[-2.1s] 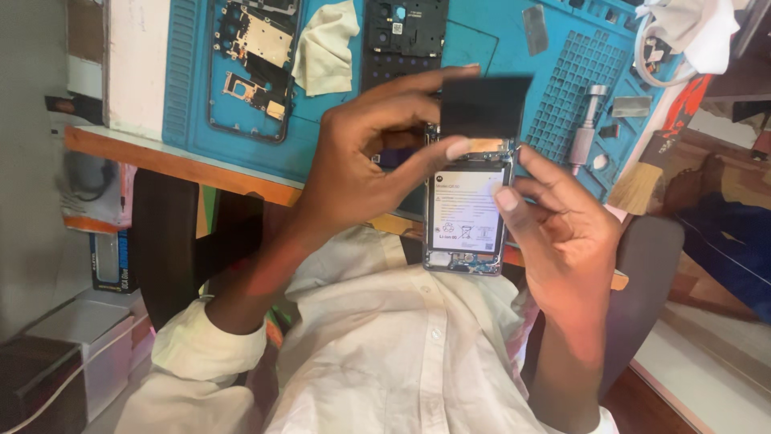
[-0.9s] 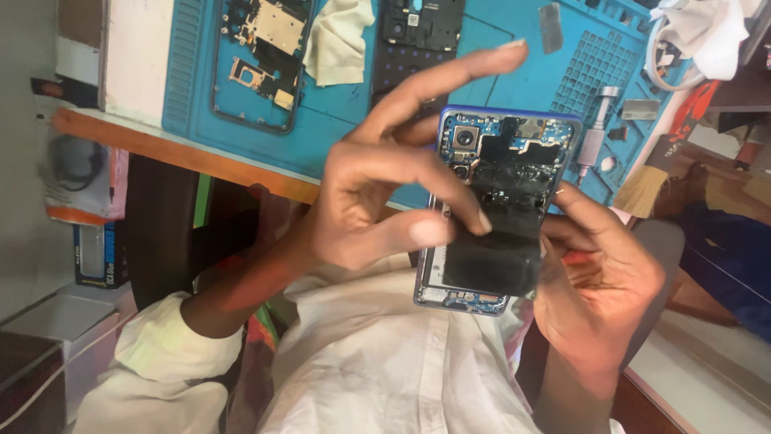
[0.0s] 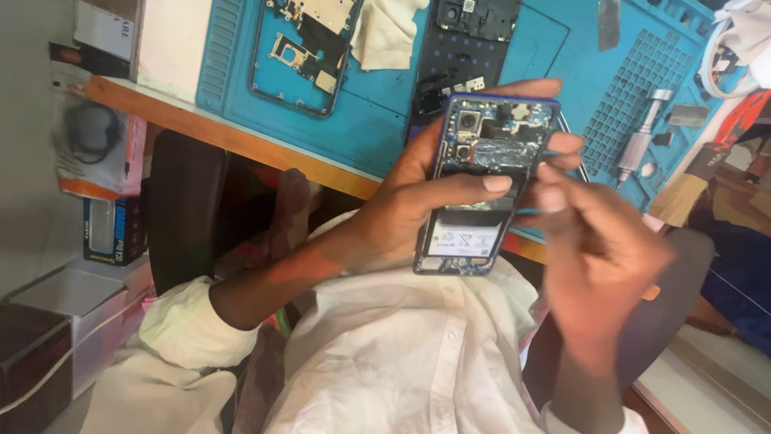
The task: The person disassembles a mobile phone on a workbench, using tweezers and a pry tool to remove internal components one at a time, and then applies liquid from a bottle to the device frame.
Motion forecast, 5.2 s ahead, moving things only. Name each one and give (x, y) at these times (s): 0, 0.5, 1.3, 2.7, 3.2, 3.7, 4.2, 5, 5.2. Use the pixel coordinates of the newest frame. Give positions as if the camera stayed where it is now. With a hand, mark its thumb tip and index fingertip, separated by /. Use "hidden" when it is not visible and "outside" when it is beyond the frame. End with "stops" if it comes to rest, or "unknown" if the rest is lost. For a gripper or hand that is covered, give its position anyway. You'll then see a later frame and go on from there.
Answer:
opened phone frame with battery: (484, 184) (478, 188) (476, 191) (479, 198) (474, 197) (474, 200) (475, 198) (468, 195) (466, 193)
metal tweezers: (578, 163) (574, 138) hidden hidden (560, 220) (560, 235) (610, 212) (567, 209) (565, 211)
left hand: (506, 188)/(542, 93) (498, 196)/(537, 94) (490, 200)/(538, 89) (489, 153)/(538, 116) (495, 205)/(529, 113) (495, 199)/(524, 109) (507, 194)/(525, 122) (503, 200)/(511, 112) (502, 200)/(510, 107)
right hand: (549, 190)/(554, 168) (585, 152)/(592, 142) (600, 156)/(607, 149) (567, 181)/(580, 166) (523, 203)/(544, 174) (527, 206)/(539, 190) (581, 202)/(596, 175) (547, 196)/(560, 177) (544, 198)/(557, 178)

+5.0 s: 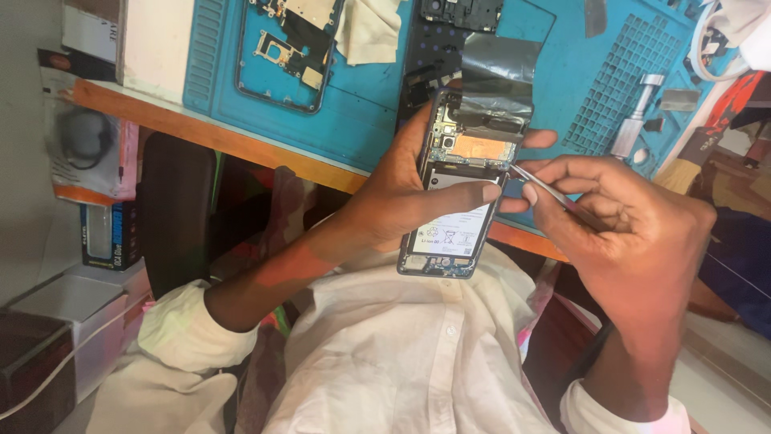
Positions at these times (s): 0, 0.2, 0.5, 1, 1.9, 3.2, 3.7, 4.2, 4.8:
metal tweezers: (559, 197) (557, 199) (557, 201) (551, 199) (537, 191) (529, 189) (534, 189) (545, 201) (543, 203)
left hand: (495, 189)/(500, 101) (493, 189)/(499, 96) (490, 189)/(495, 92) (487, 179)/(495, 97) (498, 179)/(502, 99) (489, 171)/(490, 90) (493, 177)/(494, 92) (484, 176)/(483, 83) (486, 181)/(488, 93)
right hand: (539, 185)/(551, 164) (536, 186)/(548, 166) (534, 188)/(547, 164) (531, 189)/(541, 166) (521, 184)/(528, 163) (516, 184)/(524, 163) (521, 179)/(531, 165) (525, 193)/(540, 171) (520, 196)/(532, 168)

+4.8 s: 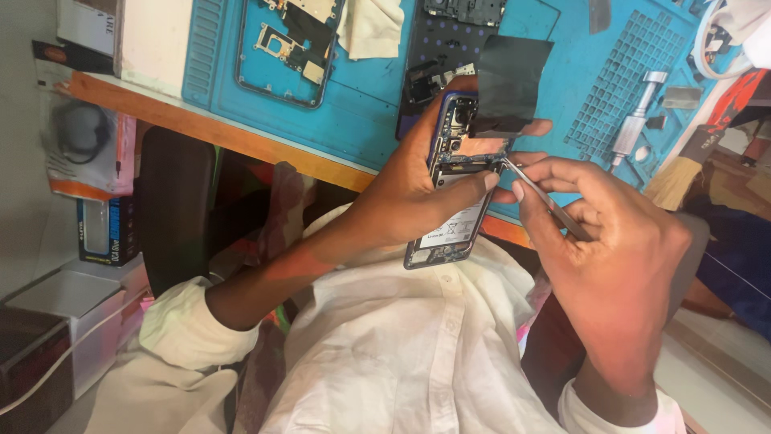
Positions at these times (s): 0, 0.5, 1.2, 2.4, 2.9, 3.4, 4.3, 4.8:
opened phone frame with battery: (458, 181) (462, 182) (460, 177) (467, 196) stops
motherboard with black film: (475, 133) (479, 130) (472, 123) (491, 152) (487, 155) (489, 152) (492, 155) (487, 148)
metal tweezers: (547, 201) (543, 196) (522, 174) (562, 198) (561, 195) (564, 197) (552, 223) (545, 239)
left hand: (489, 177)/(493, 88) (487, 175)/(488, 79) (490, 171)/(492, 74) (500, 194)/(527, 106) (483, 200)/(495, 116) (488, 193)/(506, 101) (497, 203)/(521, 124) (489, 191)/(521, 108)
right hand: (524, 194)/(537, 165) (520, 183)/(536, 162) (512, 174)/(520, 153) (526, 183)/(548, 170) (516, 197)/(543, 173) (517, 197)/(545, 176) (534, 189)/(553, 160) (512, 215)/(515, 185)

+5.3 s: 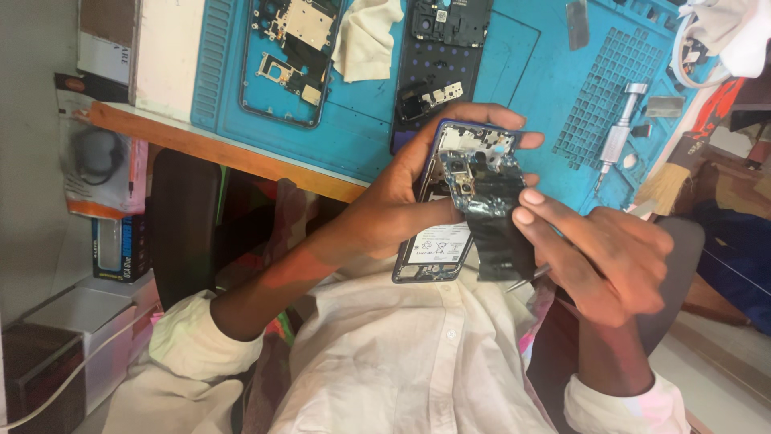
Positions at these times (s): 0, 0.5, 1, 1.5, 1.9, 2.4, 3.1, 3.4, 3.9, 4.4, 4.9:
opened phone frame with battery: (453, 203) (450, 203) (440, 208) (439, 214) (447, 209) (444, 211) (439, 211) (439, 210) (436, 211) stops
motherboard with black film: (482, 183) (639, 73) (542, 42) outside outside (493, 7) (487, 5) (506, 8) (519, 4) outside outside
metal tweezers: (538, 274) (649, 180) (615, 118) (575, 66) (573, 78) (572, 81) (569, 80) (563, 91) (565, 84) (580, 89) (598, 96)
left hand: (482, 209)/(497, 125) (481, 211)/(503, 125) (467, 211)/(500, 127) (473, 217)/(506, 130) (478, 217)/(503, 131) (476, 218)/(505, 125) (470, 217)/(502, 128) (470, 214)/(503, 126) (469, 213)/(500, 126) stops
right hand: (525, 215)/(526, 203) (654, 126)/(651, 128) (578, 84)/(576, 96) (534, 21)/(544, 22) (531, 27)/(542, 30) (533, 40)/(537, 38) (533, 22)/(544, 20) (568, 19)/(575, 34) (590, 5)/(586, 26) outside (489, 51)/(469, 28)

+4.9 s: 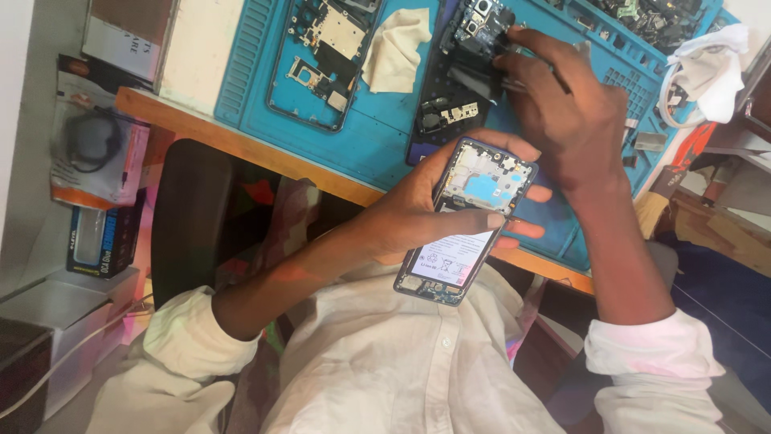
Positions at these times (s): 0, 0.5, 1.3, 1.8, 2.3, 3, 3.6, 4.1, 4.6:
opened phone frame with battery: (464, 221) (466, 211) (467, 199) (463, 160) (446, 143) (448, 147) (448, 151) (447, 152) (441, 148)
motherboard with black film: (479, 30) (498, 30) stops
metal tweezers: (611, 130) (632, 138) (599, 220) (527, 213) (524, 248) (475, 270) (513, 237) (487, 243) (502, 241)
left hand: (497, 221)/(526, 151) (458, 128)/(519, 136) (413, 97)/(496, 117) (402, 104)/(508, 140) (383, 99)/(486, 123) (394, 91)/(486, 110) (394, 88)/(486, 111) (393, 96)/(478, 111) (385, 100)/(476, 101)
right hand: (517, 82)/(506, 61) (574, 126)/(589, 112) (546, 203)/(575, 204) (496, 214)/(488, 212) (494, 224)/(499, 208) (488, 224)/(481, 206) (484, 234)/(488, 211) (457, 248)/(457, 234) (452, 235)/(459, 212)

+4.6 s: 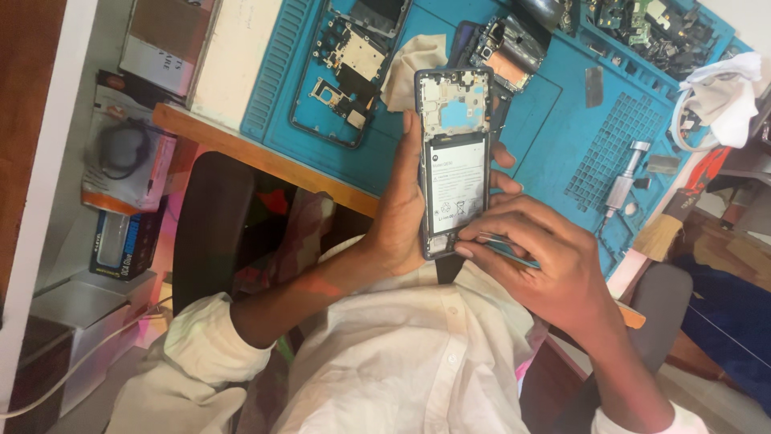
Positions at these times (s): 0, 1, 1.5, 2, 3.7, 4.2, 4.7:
opened phone frame with battery: (454, 164) (457, 160) (457, 161) (463, 163) (484, 199) (456, 180) (426, 150)
metal tweezers: (512, 254) (483, 251) (482, 253) (486, 252) (574, 187) stops
left hand: (401, 118)/(488, 121) (406, 115)/(487, 131) (406, 113)/(489, 135) (414, 115)/(497, 151) (474, 157)/(538, 205) (430, 129)/(515, 172) (386, 102)/(461, 138)
right hand: (463, 248)/(470, 226) (461, 247)/(460, 221) (460, 247)/(460, 228) (460, 245)/(459, 221) (527, 50)/(535, 20) unknown

